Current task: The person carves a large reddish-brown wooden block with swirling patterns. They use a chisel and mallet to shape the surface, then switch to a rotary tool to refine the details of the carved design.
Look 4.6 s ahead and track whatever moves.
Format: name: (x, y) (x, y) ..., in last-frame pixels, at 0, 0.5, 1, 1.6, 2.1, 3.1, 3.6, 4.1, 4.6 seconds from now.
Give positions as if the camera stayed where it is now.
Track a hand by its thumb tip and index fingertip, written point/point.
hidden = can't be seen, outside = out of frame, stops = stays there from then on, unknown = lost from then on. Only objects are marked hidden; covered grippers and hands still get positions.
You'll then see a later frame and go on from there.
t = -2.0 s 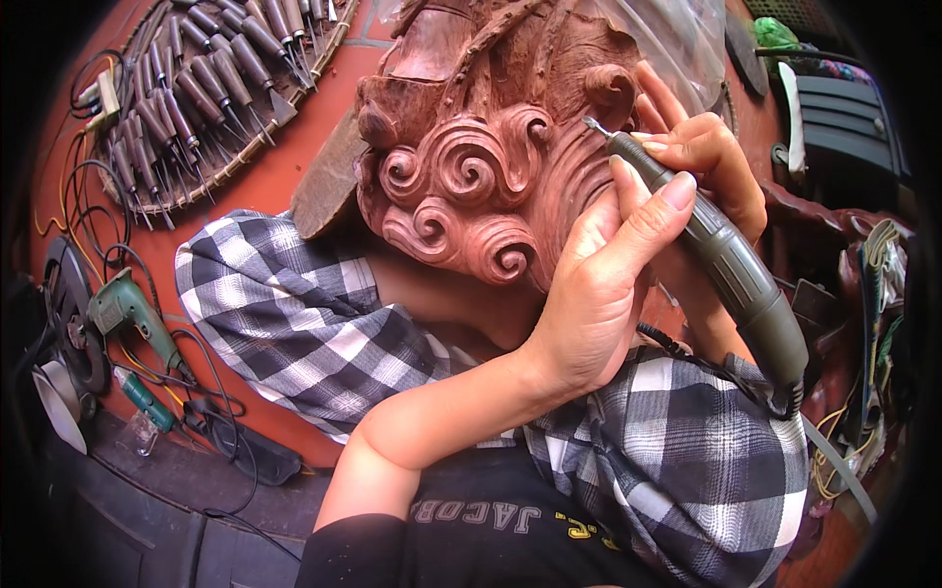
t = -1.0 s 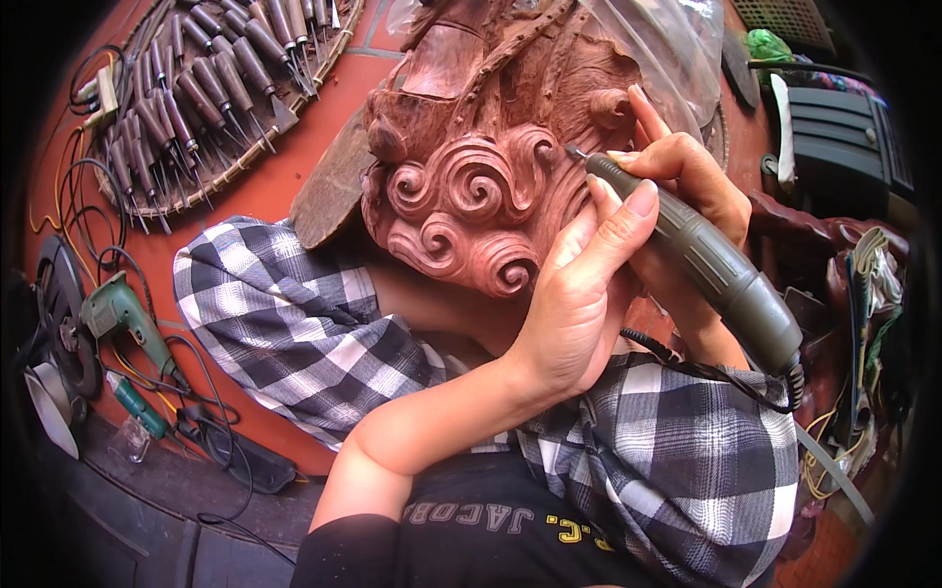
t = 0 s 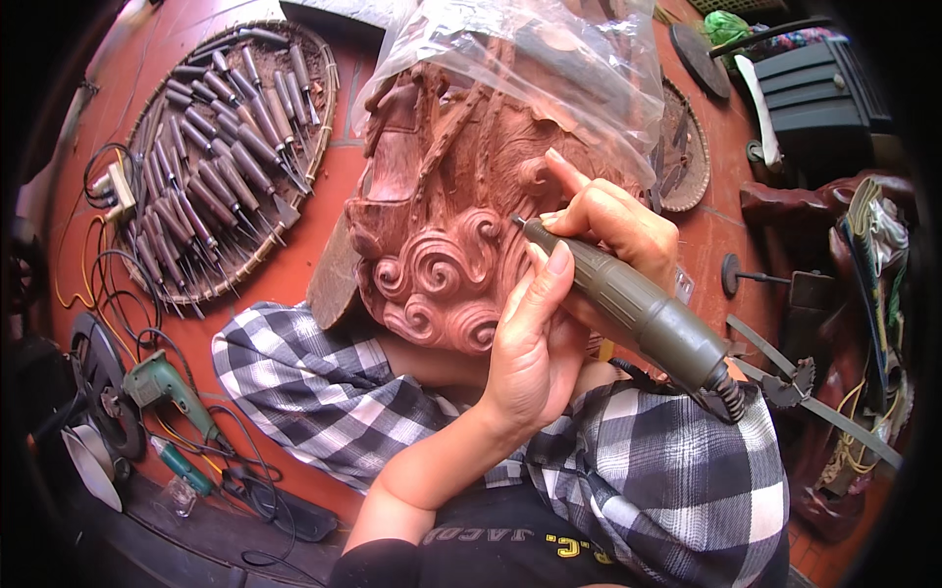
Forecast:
olive-green rotary carving tool: (636, 309) (746, 247) (736, 256) (726, 289) (697, 288) (654, 296) (655, 293) (658, 293) (646, 302)
left hand: (552, 249)/(586, 216) (599, 302)/(587, 227) (543, 286)/(503, 185) (561, 332)/(582, 314) (650, 334)/(629, 284) (607, 247)/(625, 233) (609, 241)/(631, 230) (618, 242)/(635, 230) (600, 250)/(625, 240)
right hand: (550, 245)/(567, 224) (674, 206)/(698, 201) (672, 222)/(688, 215) (660, 258)/(683, 243) (630, 256)/(653, 240) (569, 243)/(594, 231) (575, 234)/(600, 226) (581, 236)/(604, 225) (565, 245)/(592, 234)

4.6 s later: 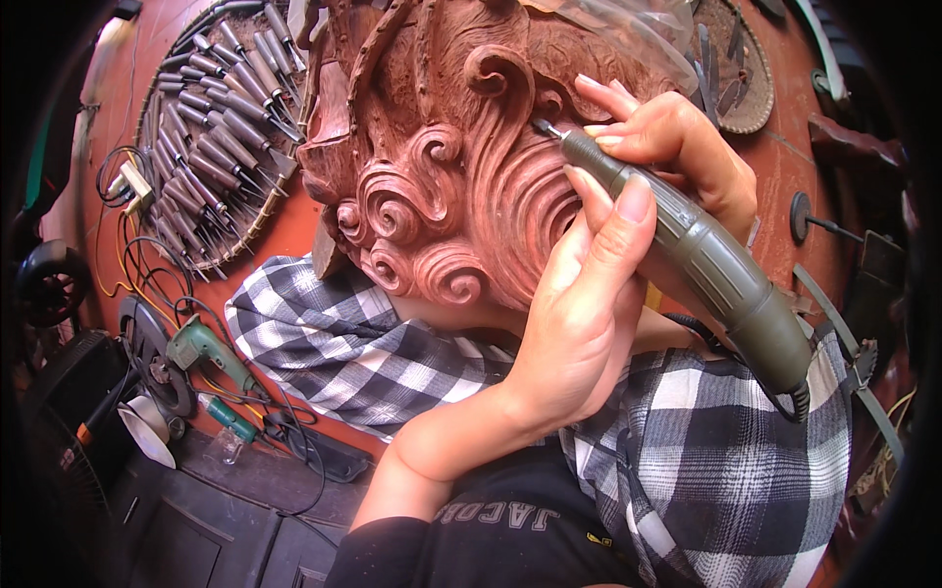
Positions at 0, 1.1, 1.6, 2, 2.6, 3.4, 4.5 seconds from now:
left hand: (622, 173)/(673, 159) (619, 194)/(656, 166) (639, 189)/(673, 166) (635, 189)/(674, 166) (641, 189)/(678, 166) (629, 184)/(669, 166) (627, 172)/(676, 161)
right hand: (579, 164)/(617, 148) (578, 172)/(613, 153) (593, 175)/(625, 158) (587, 169)/(627, 153) (598, 176)/(631, 157) (586, 167)/(625, 152) (579, 170)/(620, 155)

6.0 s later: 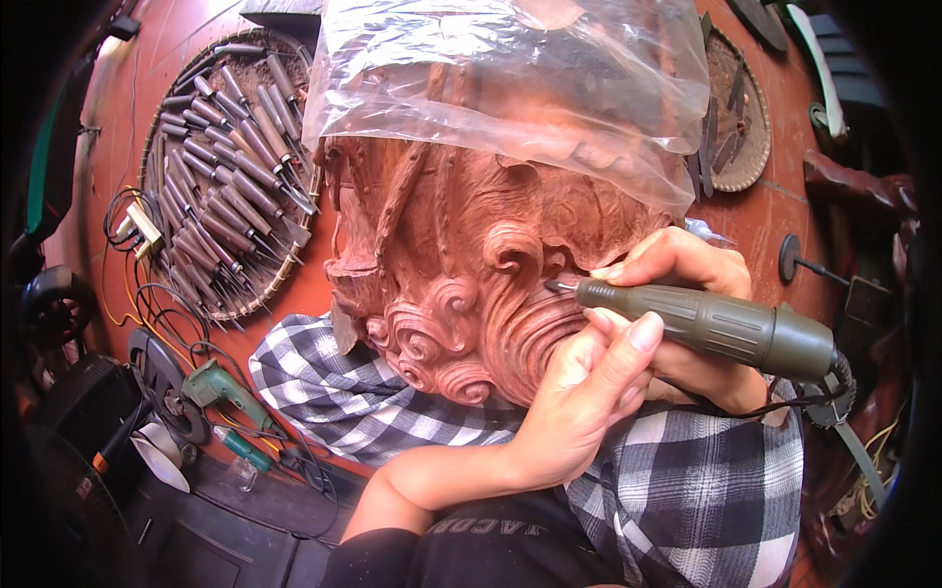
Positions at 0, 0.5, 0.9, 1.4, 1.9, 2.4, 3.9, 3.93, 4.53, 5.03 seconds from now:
olive-green rotary carving tool: (706, 322) (690, 393) (692, 377) (699, 392) (665, 398) (663, 397) (649, 408) (649, 407) (543, 473) (495, 440)
left hand: (632, 322)/(647, 345) (627, 374)/(652, 377) (620, 350)/(642, 368) (650, 361)/(663, 366) (623, 340)/(647, 356) (605, 327)/(649, 335) (588, 322)/(622, 349) (585, 321)/(620, 346) (514, 358)/(477, 302) (518, 339)/(505, 312)
right hand: (599, 323)/(625, 292) (598, 369)/(618, 325) (596, 351)/(617, 302) (626, 350)/(641, 315) (610, 332)/(621, 309) (582, 373)/(617, 306) (573, 380)/(607, 312) (572, 381)/(607, 312) (499, 414)/(532, 393) (461, 502)/(484, 490)

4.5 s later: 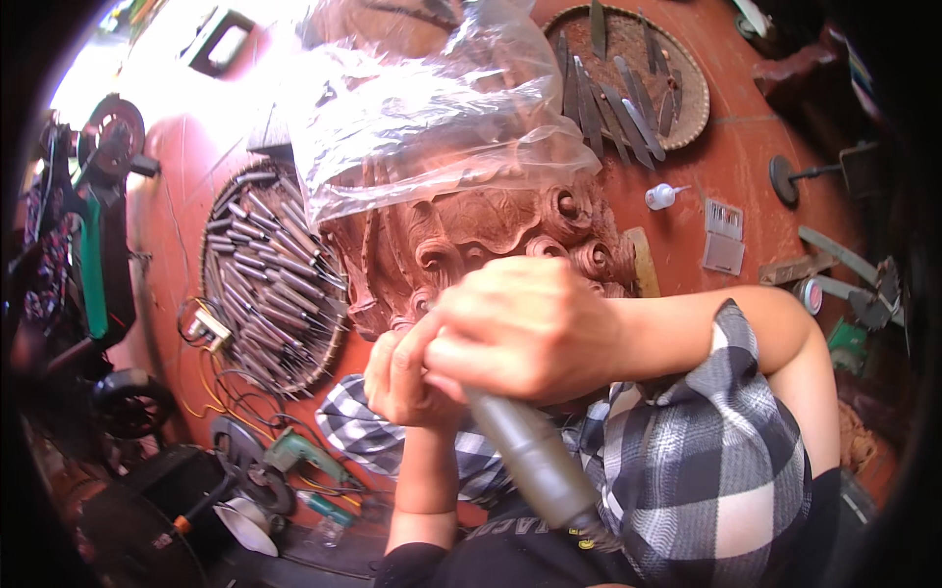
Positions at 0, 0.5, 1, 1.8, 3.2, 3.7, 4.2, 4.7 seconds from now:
olive-green rotary carving tool: (508, 423) (471, 406) (461, 391) (471, 383) (444, 385) (444, 392) (429, 383) (551, 394)
left hand: (459, 333)/(428, 303) (483, 330)/(452, 306) (469, 305)/(447, 286) (494, 299)/(472, 283) (475, 304)/(447, 284) (488, 309)/(462, 288) (478, 317)/(457, 291) (516, 323)/(498, 302)
right hand: (450, 372)/(458, 345) (454, 465)/(468, 449) (448, 436)/(450, 418) (441, 420)/(446, 403) (417, 425)/(424, 408) (418, 423)/(424, 403) (397, 403)/(407, 388) (532, 422)/(520, 401)

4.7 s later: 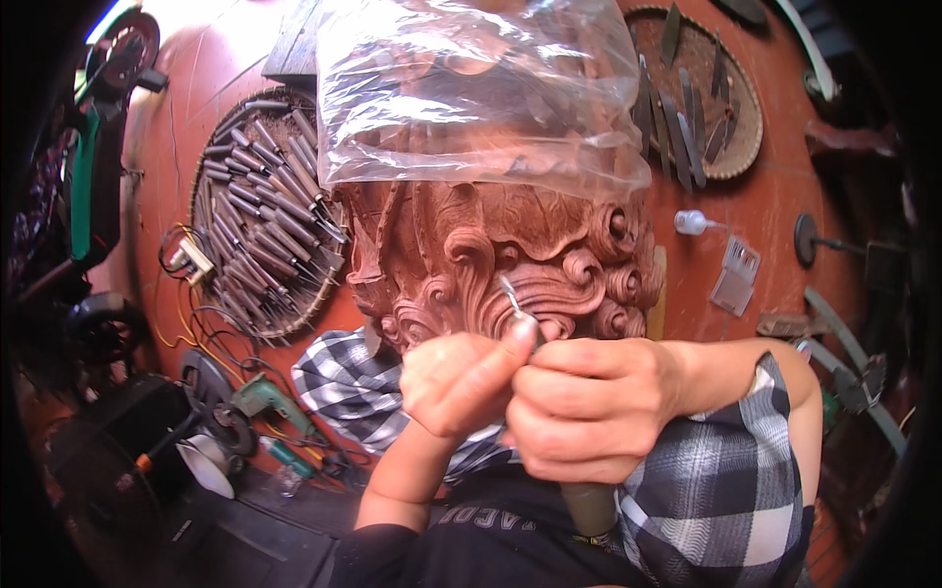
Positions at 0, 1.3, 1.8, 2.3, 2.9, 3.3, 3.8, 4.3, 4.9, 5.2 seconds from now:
olive-green rotary carving tool: (562, 419) (618, 370) (622, 374) (624, 369) (826, 301) (807, 324) (813, 319) (765, 377) (675, 422) (673, 376)
left hand: (537, 334)/(528, 315) (564, 337)/(553, 278) (568, 333)/(558, 276) (569, 330)/(559, 274) (645, 404)/(639, 343) (594, 337)/(561, 262) (679, 446)/(706, 399) (691, 438)/(719, 382) (634, 380)/(707, 343) (625, 336)/(674, 345)
right hand: (538, 442)/(532, 422) (564, 349)/(560, 311) (569, 345)/(561, 309) (572, 342)/(561, 305) (828, 350)/(820, 263) (782, 358)/(797, 282) (768, 329)/(799, 278) (709, 365)/(736, 327) (603, 356)/(645, 331) (609, 306)/(643, 296)

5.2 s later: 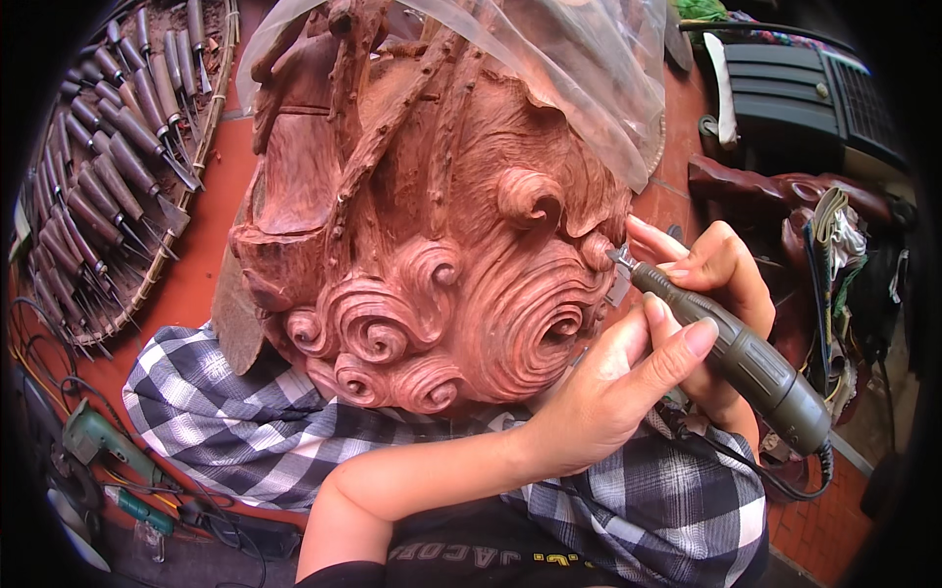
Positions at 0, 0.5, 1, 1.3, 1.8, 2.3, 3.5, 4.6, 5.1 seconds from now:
olive-green rotary carving tool: (732, 353) (727, 324) (719, 314) (721, 310) (722, 309) (728, 316) (740, 399) (710, 331) (697, 336)
left hand: (699, 319)/(705, 328) (659, 289)/(700, 269) (640, 280)/(693, 265) (640, 284)/(696, 274) (638, 270)/(696, 262) (660, 287)/(702, 270) (698, 370)/(691, 388) (681, 309)/(686, 317) (688, 335)/(680, 320)
right hand: (644, 290)/(680, 282) (630, 270)/(656, 257) (620, 267)/(650, 254) (617, 274)/(651, 261) (619, 267)/(650, 250) (620, 275)/(653, 263) (647, 352)/(691, 329) (678, 340)/(677, 293) (674, 340)/(678, 293)

